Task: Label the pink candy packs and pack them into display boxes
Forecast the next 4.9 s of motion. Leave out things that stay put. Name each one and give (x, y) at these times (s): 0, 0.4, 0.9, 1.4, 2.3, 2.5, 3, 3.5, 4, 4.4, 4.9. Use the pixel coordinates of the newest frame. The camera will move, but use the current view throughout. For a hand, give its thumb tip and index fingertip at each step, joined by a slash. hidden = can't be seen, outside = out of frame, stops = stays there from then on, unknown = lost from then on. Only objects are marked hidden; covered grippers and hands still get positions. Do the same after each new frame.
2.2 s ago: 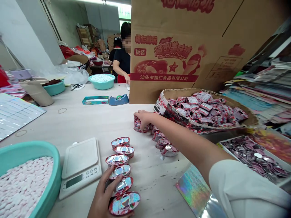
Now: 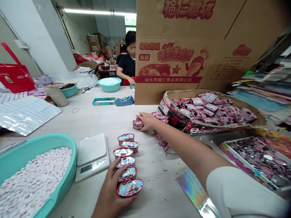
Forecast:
stack of pink oval candy packs: (138, 124) (137, 124) (136, 124) (135, 124) (135, 124) (135, 123) (135, 123) (135, 123) (130, 120) (129, 119) (139, 131)
left hand: (132, 190)/(127, 165) (132, 192)/(127, 166) (133, 192)/(125, 164) (127, 138)/(127, 135) (120, 159)/(120, 153) (120, 159)/(119, 154) (130, 178)/(130, 164) (125, 185)/(126, 179) (126, 185)/(127, 176) (127, 186)/(127, 176) (128, 184)/(127, 177)
right hand: (141, 131)/(136, 115) (140, 130)/(134, 117) (137, 129)/(134, 117) (137, 129)/(134, 117) (138, 129)/(135, 117) (137, 129)/(135, 117) (137, 129)/(135, 117) (137, 129)/(135, 117) (131, 126)/(133, 114) (129, 125)/(134, 114) (139, 138)/(145, 125)

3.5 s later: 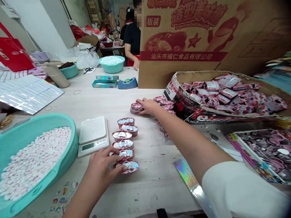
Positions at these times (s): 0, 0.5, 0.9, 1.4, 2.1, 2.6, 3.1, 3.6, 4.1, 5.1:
stack of pink oval candy packs: (136, 108) (131, 104) (130, 103) (139, 116) (144, 133) (160, 176) (138, 208) (128, 205) (140, 202) (137, 199)
stack of pink oval candy packs: hidden hidden hidden hidden hidden (164, 163) (142, 187) (131, 184) (141, 181) (138, 181)
left hand: (122, 164)/(123, 159) (123, 165)/(124, 157) (123, 165)/(125, 157) (124, 164)/(123, 158) (124, 165)/(123, 156) (125, 165)/(123, 157) (120, 169)/(122, 157) (116, 200)/(116, 179) (131, 195)/(144, 183) (133, 192)/(139, 183)
right hand: (138, 114)/(136, 101) (132, 110)/(135, 98) (129, 109)/(136, 98) (139, 123)/(147, 110) (146, 142)/(153, 123) (172, 182)/(162, 155) (153, 210)/(138, 178) (144, 204)/(124, 173) (157, 197)/(144, 169) (181, 149)/(171, 138)

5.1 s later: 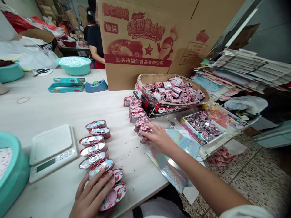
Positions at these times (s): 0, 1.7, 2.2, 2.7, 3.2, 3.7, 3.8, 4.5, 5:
holographic label sheet: (175, 159) (188, 148) hidden outside (213, 193) outside outside outside outside
right hand: (149, 138)/(141, 131) (191, 129)/(191, 131) unknown

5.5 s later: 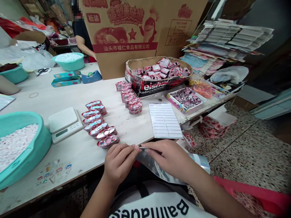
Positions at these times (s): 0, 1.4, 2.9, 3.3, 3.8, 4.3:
holographic label sheet: (166, 166) (153, 119) stops
small holographic label: hidden (96, 140) (108, 140) stops
left hand: (135, 152)/(139, 149) (93, 139)/(89, 142) (103, 138)/(101, 144) stops
right hand: (147, 150)/(138, 148) (133, 105)/(132, 96) (111, 134)/(108, 135) (111, 134)/(106, 133) (111, 133)/(111, 129) (111, 133)/(109, 131)

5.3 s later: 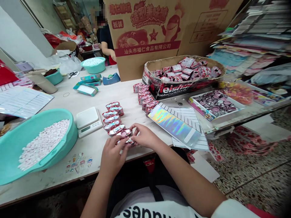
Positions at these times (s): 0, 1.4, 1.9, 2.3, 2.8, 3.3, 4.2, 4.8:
holographic label sheet: (175, 124) (165, 125) (160, 142) (162, 143) (187, 171) (171, 155) (160, 150) (182, 117)
small holographic label: hidden hidden hidden hidden hidden hidden (139, 129) (121, 130)
left hand: (128, 144)/(129, 138) (132, 144)/(133, 135) (141, 146)/(141, 135) (163, 150)/(161, 144) (158, 152)/(166, 147) (145, 141)/(153, 135) (146, 142)/(150, 142) (114, 127)/(112, 131)
right hand: (131, 139)/(129, 132) (173, 121)/(173, 117) (184, 137)/(175, 138) unknown

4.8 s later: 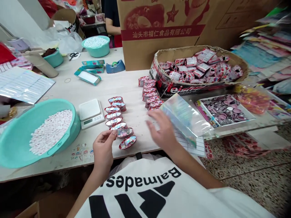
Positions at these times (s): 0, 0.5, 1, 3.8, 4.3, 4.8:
pink strawberry display box: hidden hidden hidden hidden (214, 102) (153, 124)
left hand: (116, 130)/(113, 131) (118, 131)/(116, 132) (118, 132)/(118, 134) (170, 145)/(186, 142) (148, 145)/(147, 128) (120, 144)/(122, 126)
right hand: (150, 119)/(148, 111) (127, 129)/(125, 127) (128, 130)/(128, 127) unknown

